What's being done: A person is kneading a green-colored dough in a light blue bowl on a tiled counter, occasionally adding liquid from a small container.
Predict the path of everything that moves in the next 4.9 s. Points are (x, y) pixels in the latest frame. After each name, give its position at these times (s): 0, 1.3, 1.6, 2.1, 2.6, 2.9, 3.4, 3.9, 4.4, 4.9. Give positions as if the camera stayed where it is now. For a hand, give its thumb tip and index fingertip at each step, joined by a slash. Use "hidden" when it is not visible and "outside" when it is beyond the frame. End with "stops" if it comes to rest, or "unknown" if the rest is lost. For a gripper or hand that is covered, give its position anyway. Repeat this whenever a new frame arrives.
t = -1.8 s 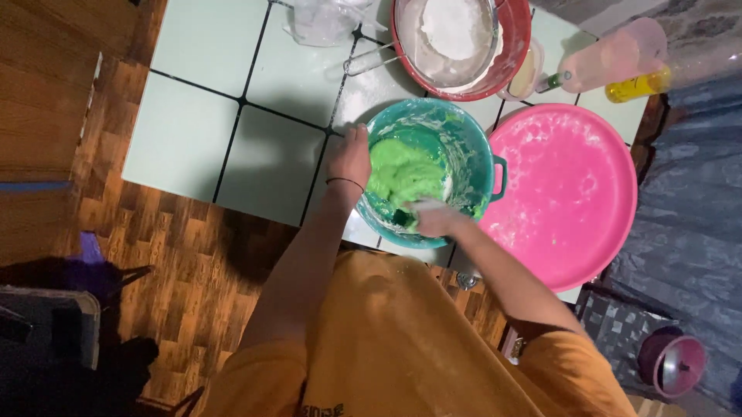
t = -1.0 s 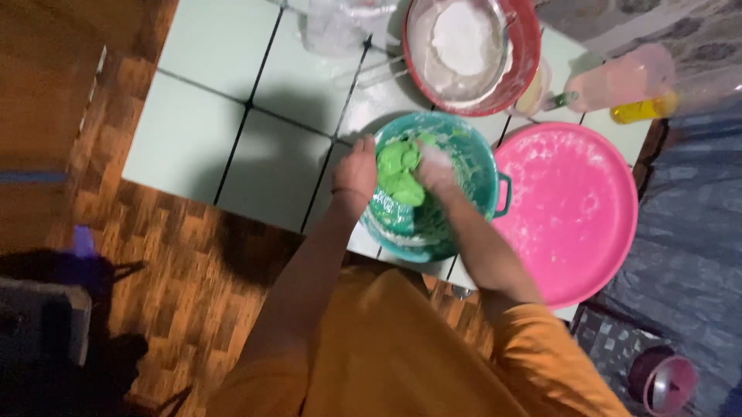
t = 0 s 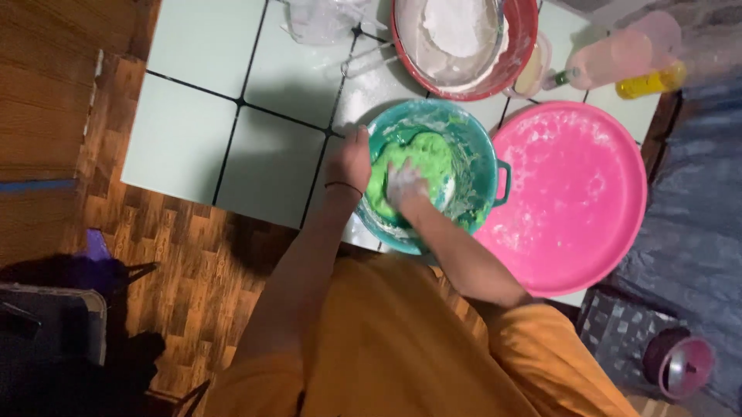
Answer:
green dough: (415, 168) (418, 171) (405, 183) (410, 183) (397, 184) (401, 174) (412, 164) (415, 167) (403, 168) (411, 163)
right hand: (388, 187)/(392, 159) (389, 200)/(387, 165) (416, 162)/(414, 151) (447, 200)/(438, 188) (402, 182)/(406, 155) (422, 177)/(418, 158) (444, 221)/(451, 224) (404, 205)/(408, 196) (420, 165)/(432, 162) (393, 196)/(392, 163)

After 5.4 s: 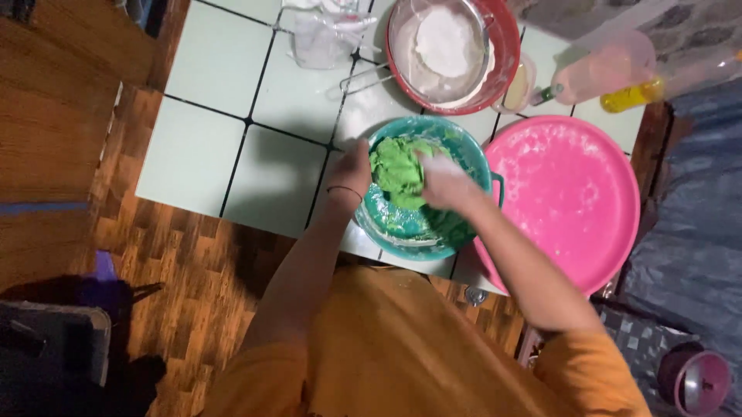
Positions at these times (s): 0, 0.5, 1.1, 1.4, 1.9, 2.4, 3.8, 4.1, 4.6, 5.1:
green dough: (401, 171) (416, 180) (401, 176) (405, 179) (403, 181) (401, 179) (409, 175) (412, 174) (408, 165) (414, 178)
left hand: (367, 136)/(366, 155) (365, 147)/(365, 151) (361, 155)/(361, 146) (361, 158)/(362, 150) (363, 152)/(363, 142) (359, 157)/(361, 148) (366, 158)/(363, 140) (366, 157)/(361, 141) (366, 162)/(364, 142) (361, 159)/(363, 148)
right hand: (418, 189)/(413, 152) (408, 216)/(419, 194) (414, 179)/(407, 151) (422, 197)/(427, 190) (402, 175)/(404, 149) (412, 193)/(418, 192) (427, 183)/(440, 180) (389, 188)/(401, 154) (430, 188)/(423, 158) (410, 204)/(410, 183)

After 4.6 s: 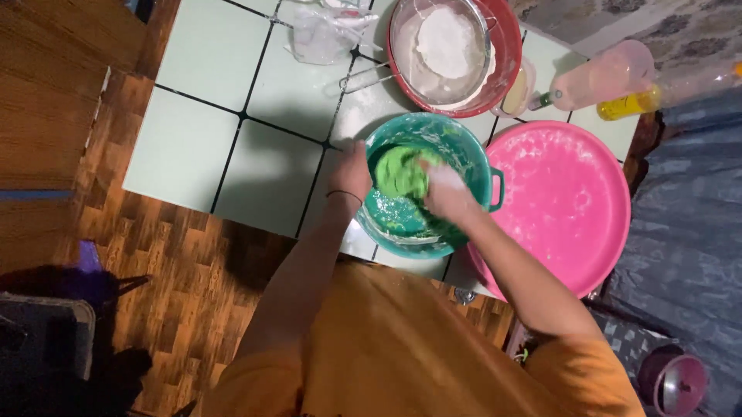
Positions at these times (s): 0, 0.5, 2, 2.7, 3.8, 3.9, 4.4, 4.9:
green dough: (403, 173) (409, 185) (411, 178) (418, 184) (409, 189) (412, 196) (401, 174) (398, 180)
right hand: (425, 197)/(419, 166) (405, 211)/(405, 190) (423, 177)/(422, 162) (404, 211)/(419, 173) (427, 246)/(428, 238) (440, 236)/(446, 235) (405, 185)/(399, 164) (415, 184)/(415, 160)

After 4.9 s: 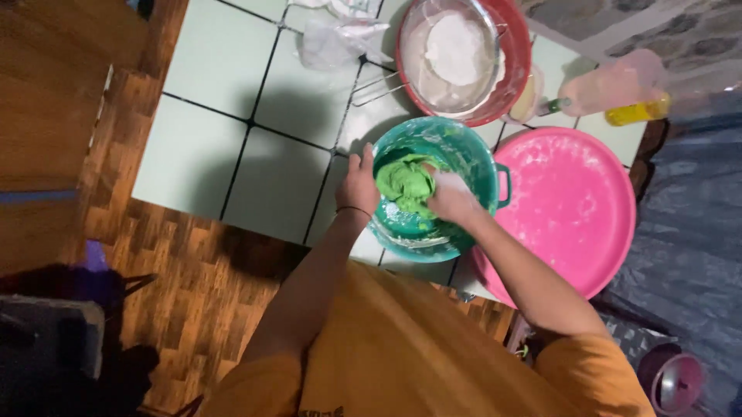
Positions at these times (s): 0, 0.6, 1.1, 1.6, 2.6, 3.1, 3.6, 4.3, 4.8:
green dough: (407, 184) (424, 196) (406, 176) (425, 199) (413, 195) (405, 178) (404, 181) (403, 182) (417, 204)
left hand: (369, 179)/(369, 142) (367, 171)/(366, 143) (369, 173)/(367, 145) (368, 171)/(366, 144) (369, 173)/(367, 143) (368, 167)/(367, 141) (370, 163)/(377, 138) (366, 172)/(376, 141) (366, 178)/(373, 141)
right hand: (424, 189)/(424, 165) (416, 232)/(419, 196) (418, 164)/(416, 149) (443, 245)/(445, 236) (437, 220)/(433, 190) (405, 177)/(429, 183) (423, 204)/(424, 197) (406, 174)/(412, 161) (452, 237)/(458, 228)

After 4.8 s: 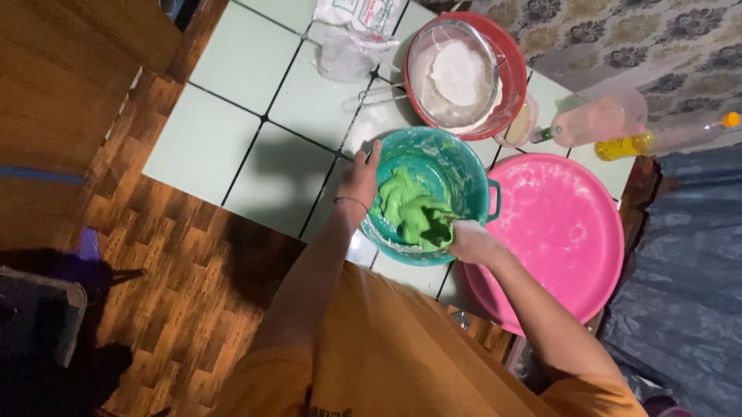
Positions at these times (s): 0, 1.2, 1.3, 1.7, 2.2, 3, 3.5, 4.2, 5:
green dough: (413, 208) (413, 198) (409, 199) (400, 215) (396, 213) (404, 206) (420, 220) (396, 191) (377, 221)
teal plastic mixing bowl: (423, 196) (423, 202) (420, 205) (408, 217) (407, 216) (405, 215) (406, 210) (407, 209) (404, 214)
left hand: (366, 177)/(377, 142) (357, 186)/(372, 152) (355, 190)/(369, 155) (345, 200)/(357, 163) (346, 200)/(356, 165) (344, 201)/(352, 162) (345, 193)/(354, 157) stops
right hand: (444, 242)/(451, 235) (393, 210)/(385, 196) (394, 205)/(390, 196) (412, 252)/(414, 215) (401, 228)/(397, 213) (373, 196)/(370, 182) (426, 261)/(434, 245) (381, 206)/(384, 199) (385, 233)/(398, 233)

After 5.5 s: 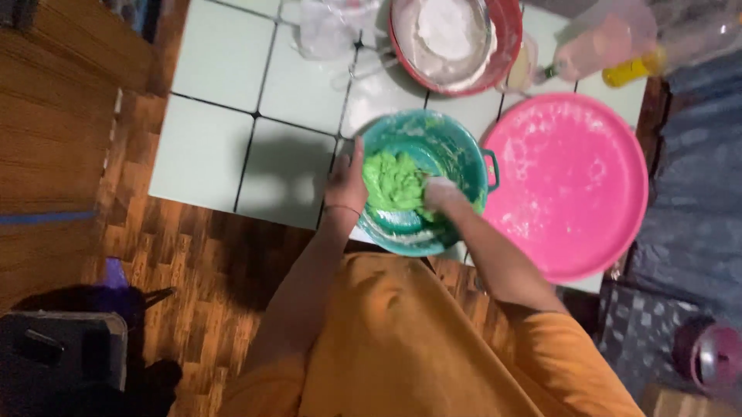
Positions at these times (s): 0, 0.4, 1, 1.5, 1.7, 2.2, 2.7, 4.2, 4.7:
green dough: (394, 183) (395, 172) (393, 169) (403, 165) (405, 183) (397, 193) (400, 186) (402, 185) (406, 184)
right hand: (422, 191)/(427, 191) (411, 201)/(410, 190) (391, 179)/(395, 146) (407, 174)/(412, 147) (426, 235)/(420, 213) (405, 206)/(395, 177) (415, 182)/(424, 185) (393, 185)/(401, 162) (383, 211)/(382, 178)

